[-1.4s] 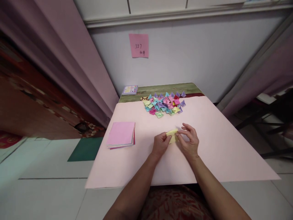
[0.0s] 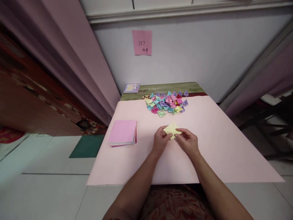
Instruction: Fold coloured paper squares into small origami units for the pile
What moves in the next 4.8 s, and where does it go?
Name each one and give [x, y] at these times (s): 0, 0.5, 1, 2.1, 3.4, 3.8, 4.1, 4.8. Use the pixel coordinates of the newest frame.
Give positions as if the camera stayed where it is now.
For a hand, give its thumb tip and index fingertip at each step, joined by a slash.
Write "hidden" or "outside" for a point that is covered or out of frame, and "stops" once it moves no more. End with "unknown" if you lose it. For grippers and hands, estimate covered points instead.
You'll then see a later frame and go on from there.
left hand: [174, 134]/[170, 126] [172, 135]/[171, 128] [173, 135]/[172, 134] [174, 134]/[169, 133] [173, 136]/[172, 130] stops
right hand: [176, 135]/[177, 130] [177, 134]/[177, 130] [175, 134]/[175, 133] [177, 133]/[175, 129] [177, 134]/[180, 134] [176, 136]/[181, 135] [175, 135]/[179, 135] [177, 136]/[178, 136]

